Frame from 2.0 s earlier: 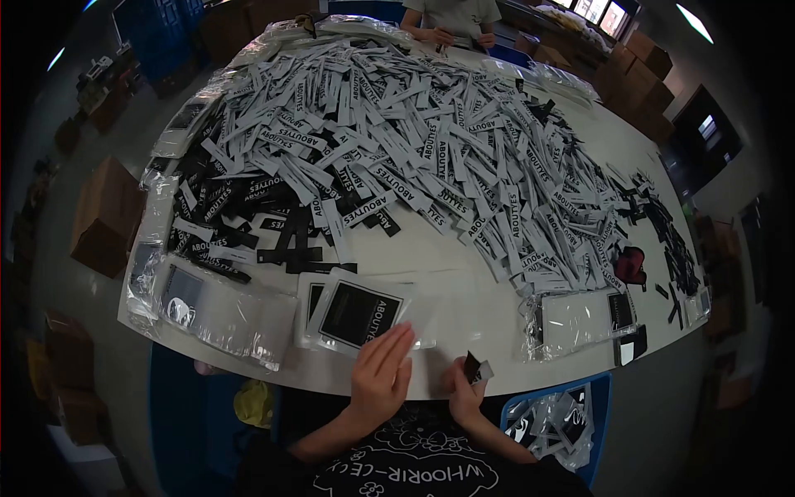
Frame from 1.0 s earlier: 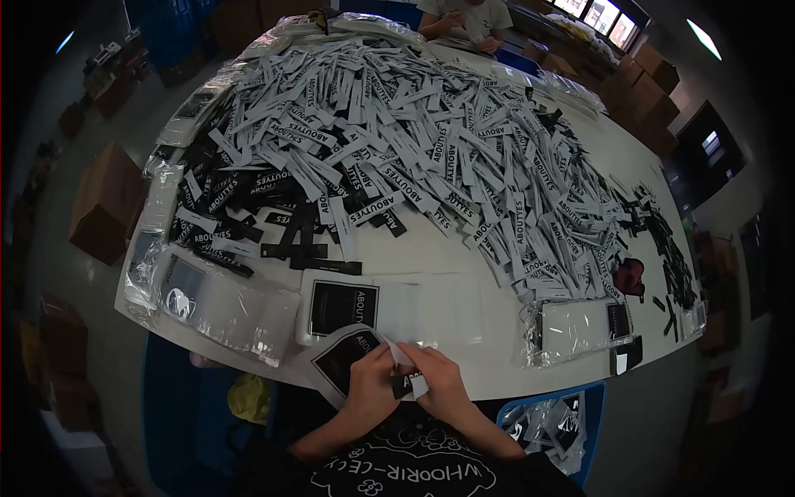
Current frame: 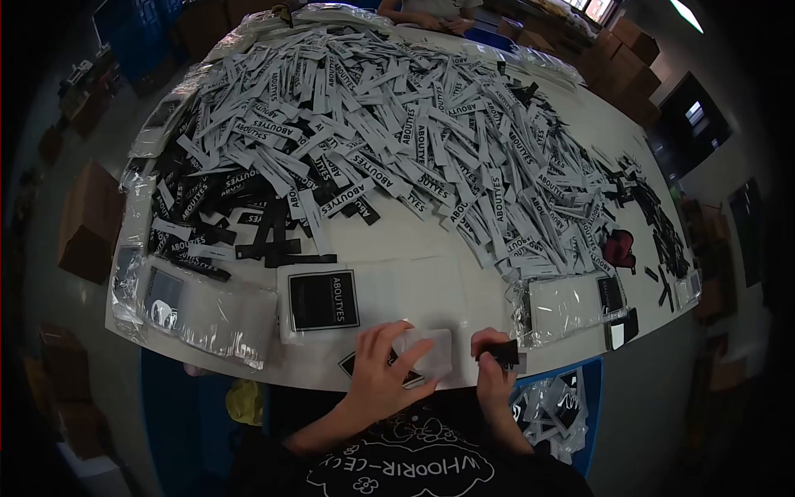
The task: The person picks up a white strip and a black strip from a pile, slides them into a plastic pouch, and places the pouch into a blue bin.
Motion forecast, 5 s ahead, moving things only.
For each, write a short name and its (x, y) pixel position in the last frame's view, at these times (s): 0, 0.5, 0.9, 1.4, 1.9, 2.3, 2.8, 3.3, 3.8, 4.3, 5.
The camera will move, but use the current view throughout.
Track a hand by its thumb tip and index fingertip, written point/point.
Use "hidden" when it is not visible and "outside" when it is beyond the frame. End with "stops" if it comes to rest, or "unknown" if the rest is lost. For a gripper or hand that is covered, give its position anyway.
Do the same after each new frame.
clear pouch with black label: (397, 358) (393, 360) (396, 365) (394, 360) (403, 379) (521, 398) hidden hidden hidden hidden hidden
black and white strip pair: (499, 354) (464, 342) (416, 355) hidden hidden hidden hidden hidden hidden hidden hidden
black and white strip pair: hidden hidden hidden hidden hidden hidden hidden (353, 210) (369, 206) (505, 331) (472, 346)
left hand: (435, 381)/(434, 342) (441, 385)/(432, 347) (388, 350)/(389, 346) (385, 351)/(377, 352) (395, 353)/(395, 351) (428, 366)/(428, 344) (401, 343)/(392, 321) (398, 343)/(391, 321) (396, 339)/(386, 317) (381, 328)/(381, 318) (388, 340)/(382, 314)
right hand: (482, 352)/(480, 342) (468, 331)/(449, 325) (452, 337)/(453, 319) (436, 337)/(423, 337) (431, 352)/(425, 344) (526, 398)/(524, 385) (373, 259)/(358, 233) (376, 214)/(378, 206) (370, 220)/(384, 212) (510, 311)/(523, 301) (451, 336)/(458, 346)

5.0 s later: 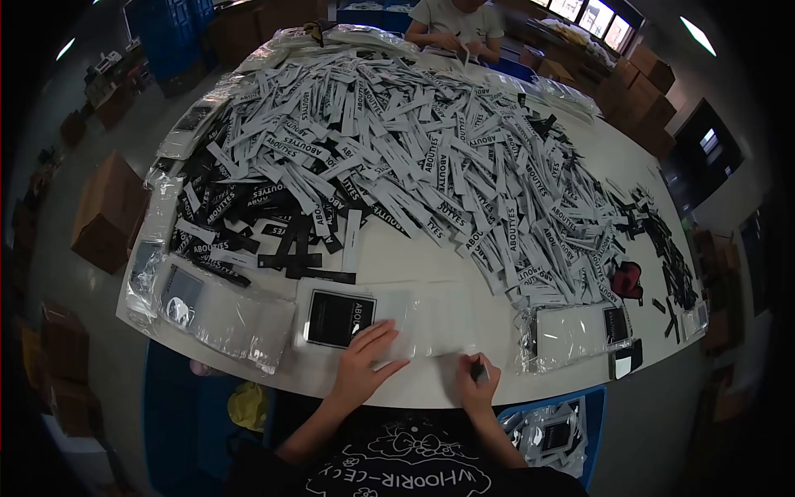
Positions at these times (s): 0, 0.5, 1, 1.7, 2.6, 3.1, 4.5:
clear pouch with black label: (363, 321) (370, 332) (365, 342) (365, 344) (392, 378) (392, 393) (463, 389)
black and white strip pair: (478, 368) (433, 358) (419, 368) (432, 392) (478, 362) (410, 384) hidden
left hand: (398, 356)/(395, 331) (407, 398)/(410, 372) (402, 383)/(395, 357) (382, 369)/(369, 357) (428, 399)/(423, 344) (390, 378)/(390, 373) (441, 394)/(442, 375)
right hand: (459, 357)/(465, 367) (415, 364)/(420, 363) (407, 383)/(409, 347) (425, 378)/(422, 353) (499, 352)/(487, 344) (433, 387)/(429, 375) (464, 401)/(463, 387)

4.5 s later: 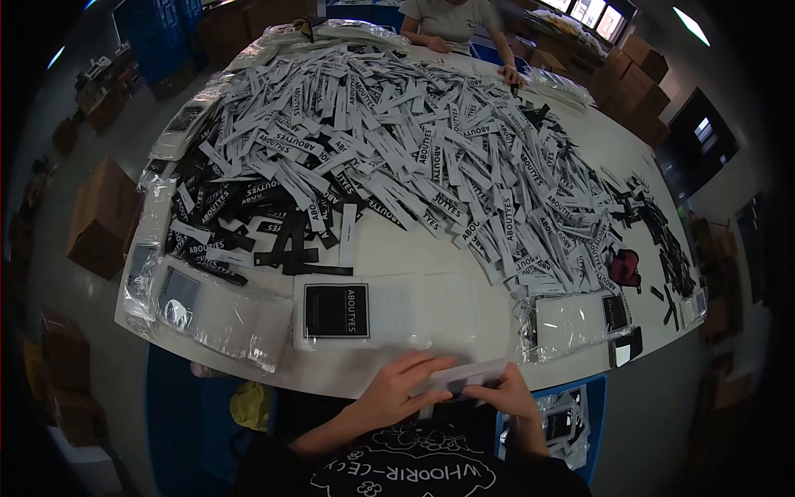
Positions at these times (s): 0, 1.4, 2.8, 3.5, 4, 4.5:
clear pouch with black label: (358, 311) (358, 311) (390, 338) (337, 366) (377, 370) (385, 381)
black and white strip pair: hidden (414, 216) (468, 350) (398, 378) (473, 396) (512, 350)
left hand: (443, 387)/(443, 367) (399, 353)/(396, 331) (424, 377)/(432, 353) (399, 375)/(392, 364) (422, 420)/(430, 411) (432, 385)/(427, 358)
right hand: (466, 393)/(465, 379) (426, 241)/(432, 225) (448, 345)/(446, 356) (401, 377)/(394, 346) (432, 397)/(436, 383) (507, 344)/(502, 342)

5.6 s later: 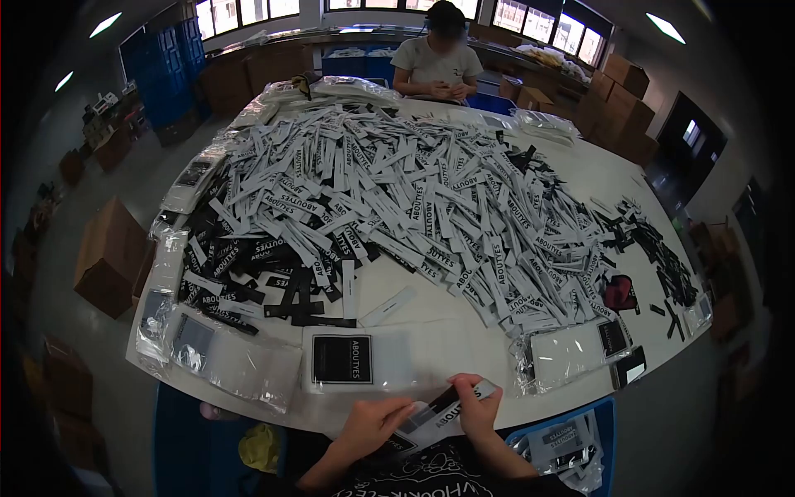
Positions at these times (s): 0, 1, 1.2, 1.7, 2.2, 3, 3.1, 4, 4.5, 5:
clear pouch with black label: (410, 429) (414, 439) (417, 437) (412, 415) (423, 417) (568, 455) (568, 461) hidden hidden hidden
left hand: (412, 411)/(412, 402) (419, 418)/(418, 414) (426, 431)/(419, 420) (407, 415)/(409, 404) (414, 394)/(413, 397) (395, 394)/(394, 385) (391, 395)/(390, 385) (398, 396)/(393, 375) stops
right hand: (458, 380)/(449, 382) (436, 434)/(430, 430) (428, 433)/(424, 433) (416, 423)/(411, 418) (441, 409)/(433, 398) (526, 452)/(553, 441) (523, 464)/(550, 453) (423, 310)/(420, 305) (401, 287)/(398, 276) (395, 289)/(396, 274)

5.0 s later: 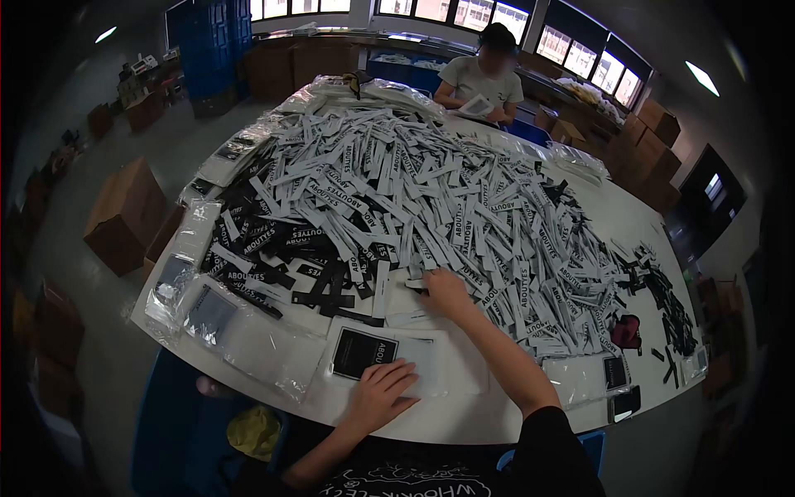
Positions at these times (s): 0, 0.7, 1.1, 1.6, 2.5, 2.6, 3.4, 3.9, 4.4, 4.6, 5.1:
clear pouch with black label: (385, 358) (385, 358) (385, 358) (385, 358) (413, 368) (408, 369) (391, 358) (411, 391) (412, 415) (418, 416) (424, 424)
black and white strip pair: (420, 287) (450, 283) (520, 368) (515, 397) (482, 386) (477, 388) (434, 406) (484, 405) (515, 388) (517, 392) (459, 399)
left hand: (414, 401)/(415, 379) (415, 399)/(416, 377) (416, 398)/(415, 378) (414, 398)/(416, 378) (434, 409)/(446, 391) (429, 410)/(442, 392) (431, 404)/(424, 393) (443, 435)/(445, 430) (454, 421)/(460, 387) (462, 427)/(467, 398) (426, 401)/(422, 400)
right hand: (425, 296)/(428, 282) (448, 293)/(455, 282) (510, 353)/(504, 351) (515, 380)/(512, 387) (467, 387)/(469, 390) (457, 394)/(458, 401) (428, 409)/(431, 382) (451, 411)/(454, 397) (508, 387)/(505, 376) (531, 386)/(518, 381) (482, 387)/(481, 369)

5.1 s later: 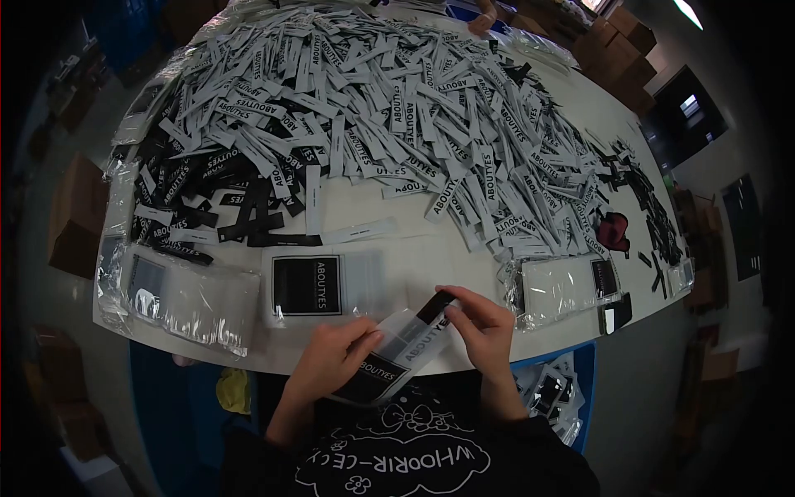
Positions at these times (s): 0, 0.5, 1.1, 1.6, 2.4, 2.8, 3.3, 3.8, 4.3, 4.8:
clear pouch with black label: (388, 360) (394, 373) (391, 364) (389, 367) (421, 366) (531, 403) hidden hidden hidden hidden
black and white strip pair: (420, 329) (405, 357) hidden hidden hidden hidden hidden hidden hidden hidden
bunch of black strips: hidden hidden hidden hidden hidden hidden (257, 211) (257, 211) (252, 210) (358, 209)
left hand: (379, 336)/(375, 334) (388, 352)/(386, 351) (394, 351)/(393, 343) (387, 338)/(391, 332) (407, 341)/(403, 346) (364, 346)/(368, 329) (392, 345)/(395, 307) (377, 328)/(372, 296) stops
right hand: (447, 310)/(443, 287) (429, 359)/(422, 361) (424, 347)/(407, 334) (415, 340)/(411, 336) (441, 376)/(433, 349) (542, 409)/(556, 402) (428, 289)/(423, 276) (314, 190)/(320, 188) (234, 215)/(239, 166) (375, 201)/(377, 187)

